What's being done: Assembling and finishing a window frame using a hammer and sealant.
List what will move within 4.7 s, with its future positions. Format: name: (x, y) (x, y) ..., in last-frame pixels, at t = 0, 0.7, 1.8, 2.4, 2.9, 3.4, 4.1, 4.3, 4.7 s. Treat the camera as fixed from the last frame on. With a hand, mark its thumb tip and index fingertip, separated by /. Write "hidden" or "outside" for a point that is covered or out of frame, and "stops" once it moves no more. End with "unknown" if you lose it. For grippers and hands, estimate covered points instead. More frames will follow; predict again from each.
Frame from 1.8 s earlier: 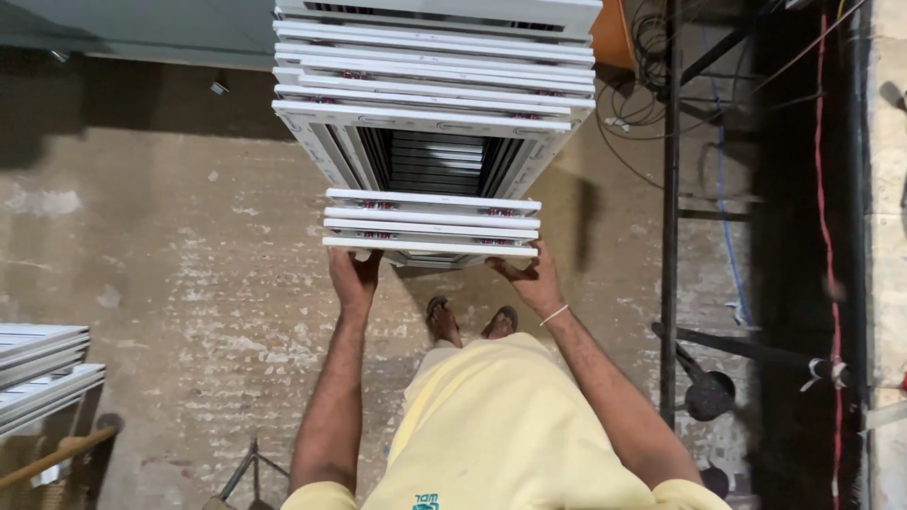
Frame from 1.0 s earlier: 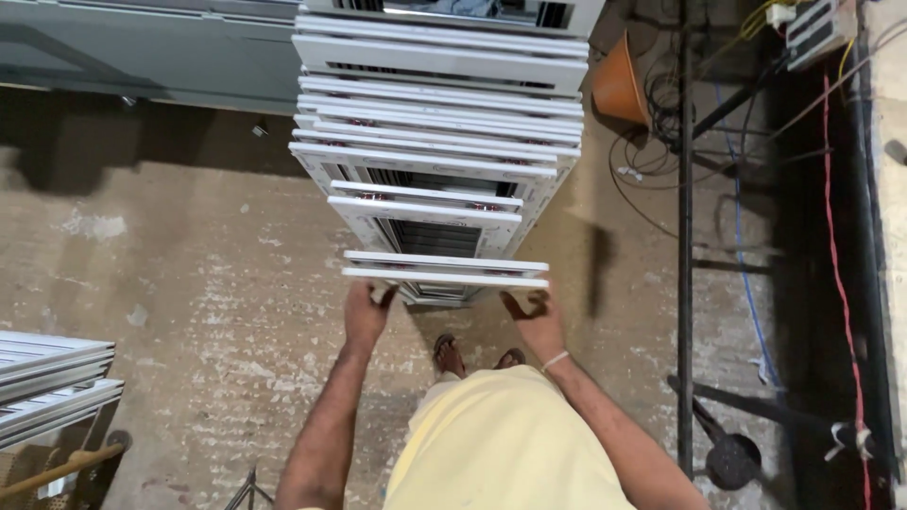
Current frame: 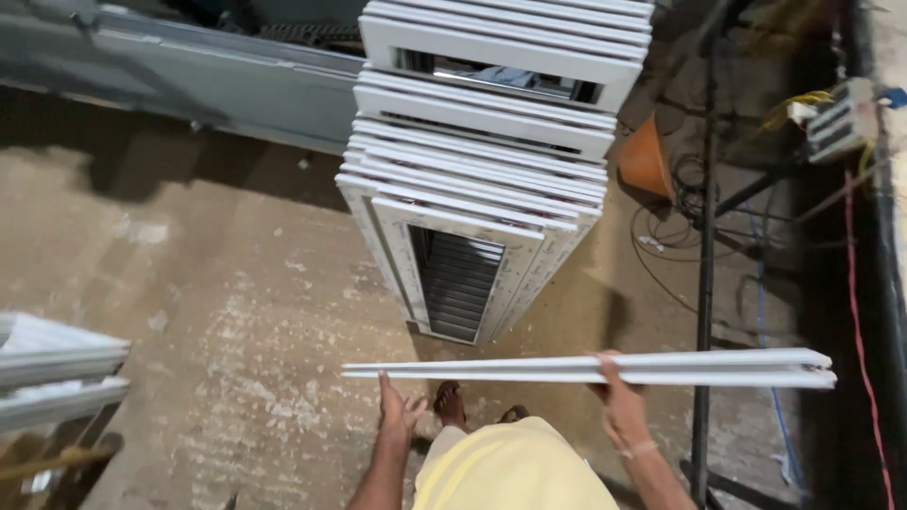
white rectangular window frame: (588, 371) (443, 372) (310, 368) (465, 376) (580, 410) (557, 376) (534, 356) (545, 395) (490, 338)
left hand: (380, 370)/(398, 379) (336, 361)/(357, 356) (362, 369)/(356, 360) (233, 345)/(250, 340) (400, 321)/(418, 315) (405, 322)/(428, 314) (551, 364)/(526, 324) (544, 418)/(539, 376) (498, 355)/(493, 328)
right hand: (604, 360)/(603, 356) (623, 358)/(605, 361) (536, 380)/(527, 383) (719, 373)/(674, 346) (550, 445)/(559, 405) (656, 493)/(644, 435) (489, 450)/(502, 403) (586, 420)/(619, 413) (567, 357)/(566, 346)

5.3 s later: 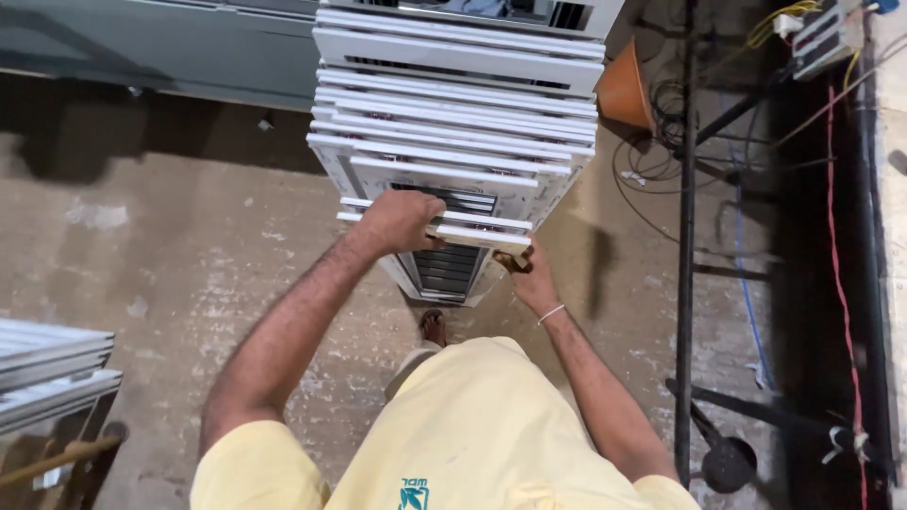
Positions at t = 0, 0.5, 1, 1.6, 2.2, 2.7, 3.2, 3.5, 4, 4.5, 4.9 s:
white rectangular window frame: (439, 251) (430, 230) (433, 240) (435, 280) (442, 296) (435, 302) (419, 308) (419, 304) (431, 200) (673, 267) (820, 426)
white rectangular window frame: (442, 215) (442, 215) (442, 220) (440, 253) (445, 268) (438, 272) (423, 275) (424, 272) (492, 141) (673, 238) (808, 408)
left hand: (439, 249)/(430, 218) (368, 219)/(310, 188) (387, 239)/(366, 206) (380, 260)/(374, 247) (375, 261)/(373, 245) (368, 266)/(373, 254) (373, 264)/(375, 249) (381, 266)/(380, 248) (455, 239)/(455, 211) (644, 256)/(662, 249) (842, 404)/(835, 382)
right hand: (499, 255)/(507, 232) (486, 244)/(513, 223) (477, 252)/(498, 230) (481, 282)/(489, 269) (490, 288)/(492, 270) (487, 287)/(494, 272) (496, 302)/(504, 281) (500, 307)/(512, 281) (566, 358)/(602, 329) (633, 491)/(688, 479) outside

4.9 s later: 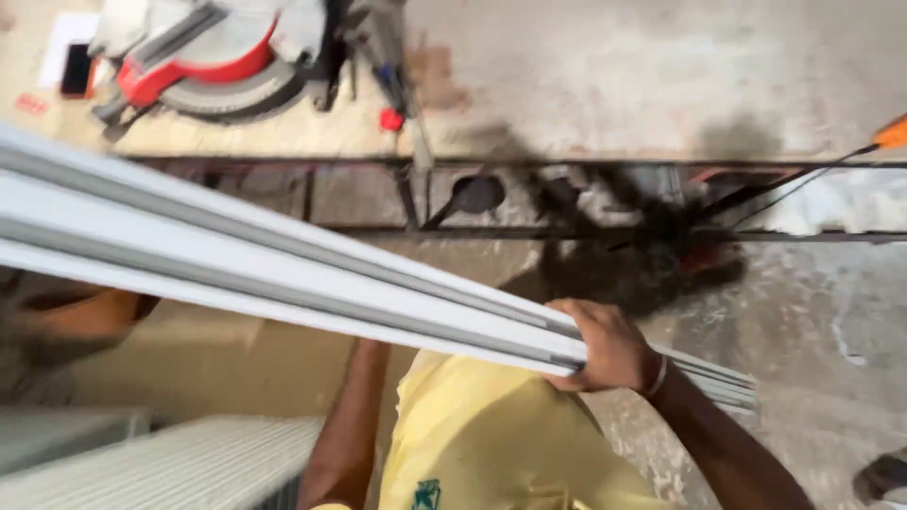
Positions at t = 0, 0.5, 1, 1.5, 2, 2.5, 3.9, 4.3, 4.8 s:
white rectangular window frame: (368, 309) (551, 231) (605, 143) (665, 77) (668, 55) (688, 35) outside stops
white rectangular window frame: (376, 276) (567, 182) (623, 98) (674, 33) (687, 14) (698, 8) outside outside outside
left hand: (347, 284)/(344, 258) (484, 152)/(477, 163) (524, 97)/(531, 108) (524, 85)/(543, 80) (541, 81)/(537, 102) (498, 71)/(475, 78) (511, 71)/(484, 75) (515, 43)/(491, 44) (507, 53)/(485, 58)
right hand: (544, 379)/(548, 315) (660, 243)/(665, 185) (690, 136)/(690, 77) (695, 80)/(693, 33) (709, 78)/(721, 39) (669, 89)/(686, 52) (680, 65)/(694, 31) (691, 48)/(703, 13) (697, 56)/(692, 31)

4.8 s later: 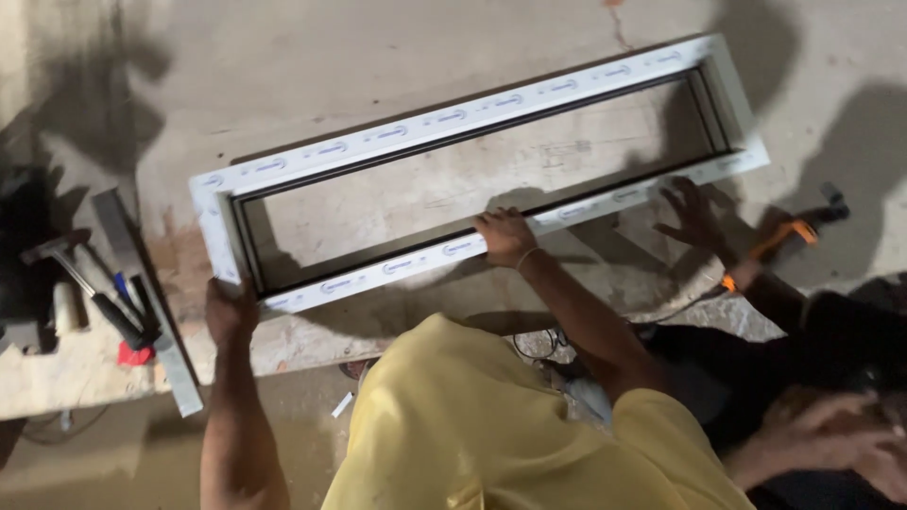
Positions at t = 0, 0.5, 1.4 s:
white rectangular window frame: (482, 176) (532, 204) (492, 149)
left hand: (250, 278)/(229, 281) (278, 308)/(254, 308) (425, 360)/(432, 377)
right hand: (485, 253)/(479, 221) (514, 285)/(506, 251) (441, 361)/(447, 340)

